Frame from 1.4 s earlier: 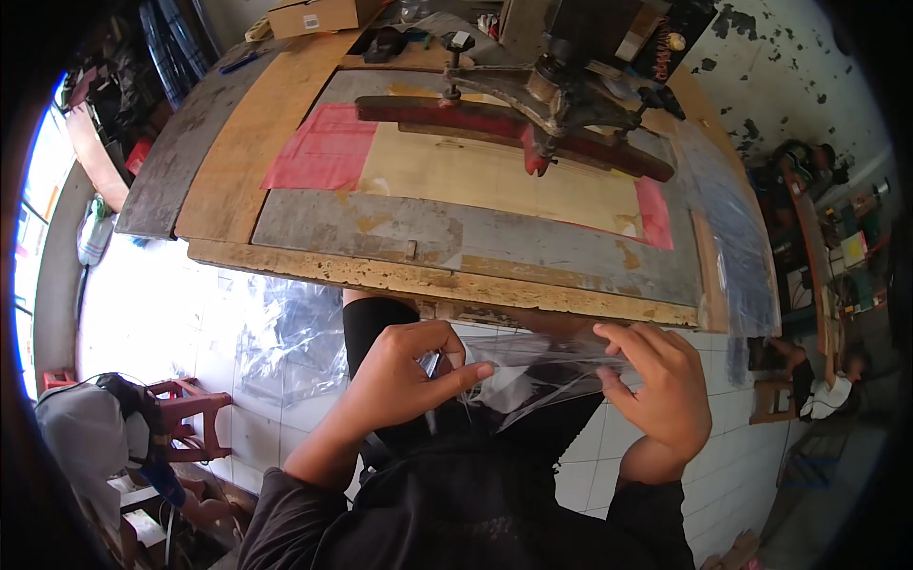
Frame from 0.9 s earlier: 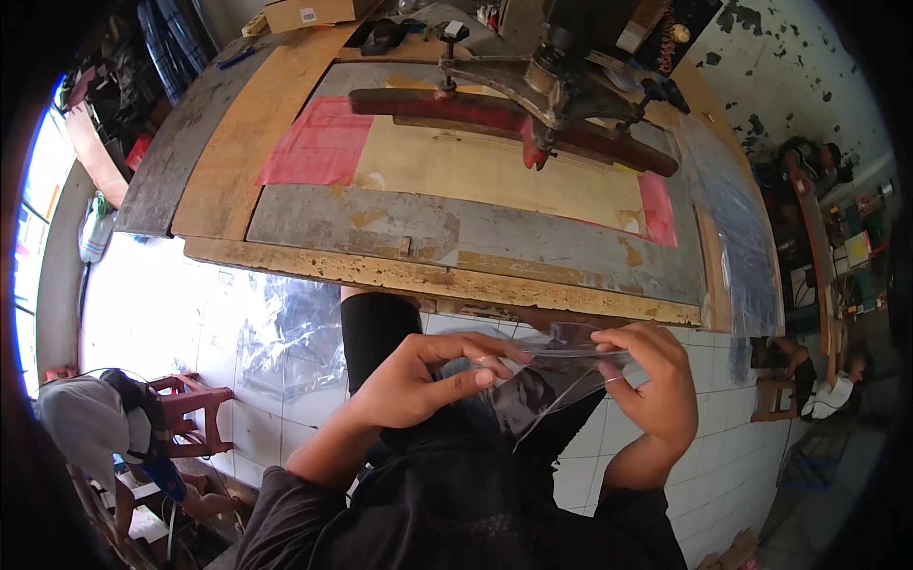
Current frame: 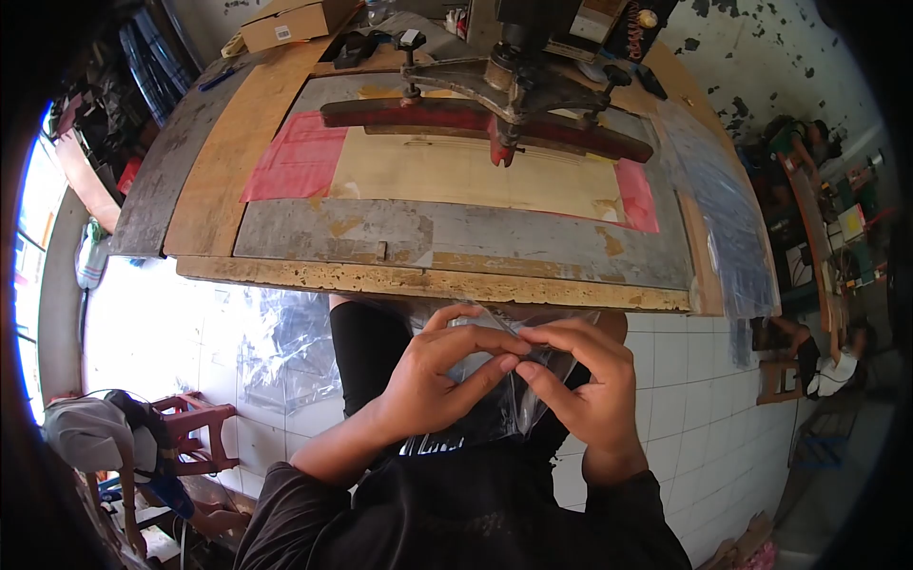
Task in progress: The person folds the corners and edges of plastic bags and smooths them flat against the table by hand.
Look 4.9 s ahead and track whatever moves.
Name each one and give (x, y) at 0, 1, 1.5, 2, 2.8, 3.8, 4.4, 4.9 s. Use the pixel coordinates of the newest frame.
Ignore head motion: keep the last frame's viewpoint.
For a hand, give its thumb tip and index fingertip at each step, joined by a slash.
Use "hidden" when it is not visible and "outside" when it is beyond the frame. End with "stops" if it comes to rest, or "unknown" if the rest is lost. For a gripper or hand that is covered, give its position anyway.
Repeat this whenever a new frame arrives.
clear plastic bag: (492, 388) (505, 375) (504, 376) (535, 369) (495, 311) (498, 296) (491, 293) (486, 297)
left hand: (506, 364)/(513, 352) (469, 345)/(470, 338) (468, 355)/(465, 341) (426, 319)/(407, 307) (407, 199)/(403, 181) (397, 199)/(400, 181) stops
right hand: (521, 367)/(527, 331) (568, 315)/(570, 307) (578, 309)/(580, 308) (681, 321)/(678, 324) (596, 205)/(592, 208) (600, 211)/(598, 207) (581, 230)/(572, 202) (575, 240)/(576, 230)

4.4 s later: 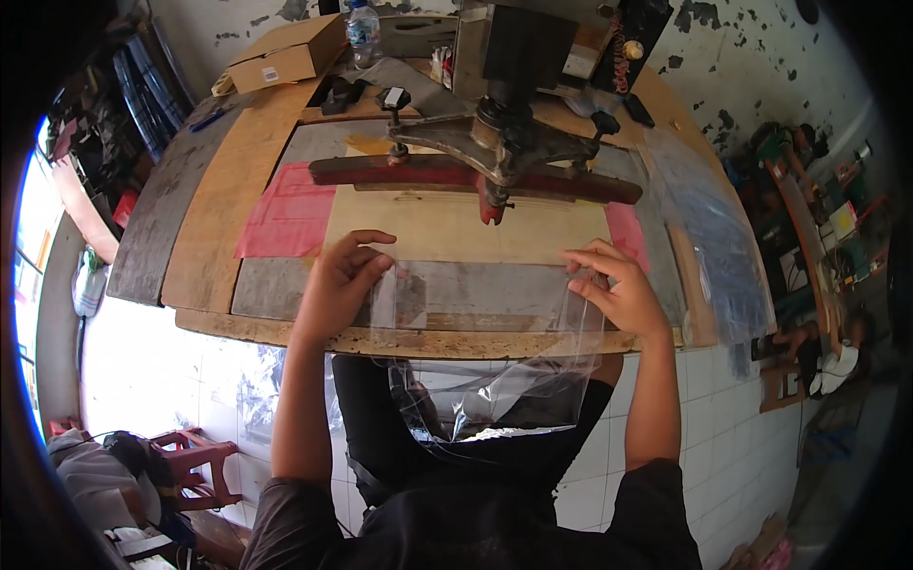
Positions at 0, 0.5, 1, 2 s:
right hand: (572, 285)/(562, 257) (566, 296)/(566, 285) (592, 309)/(596, 306) (609, 272)/(605, 250)

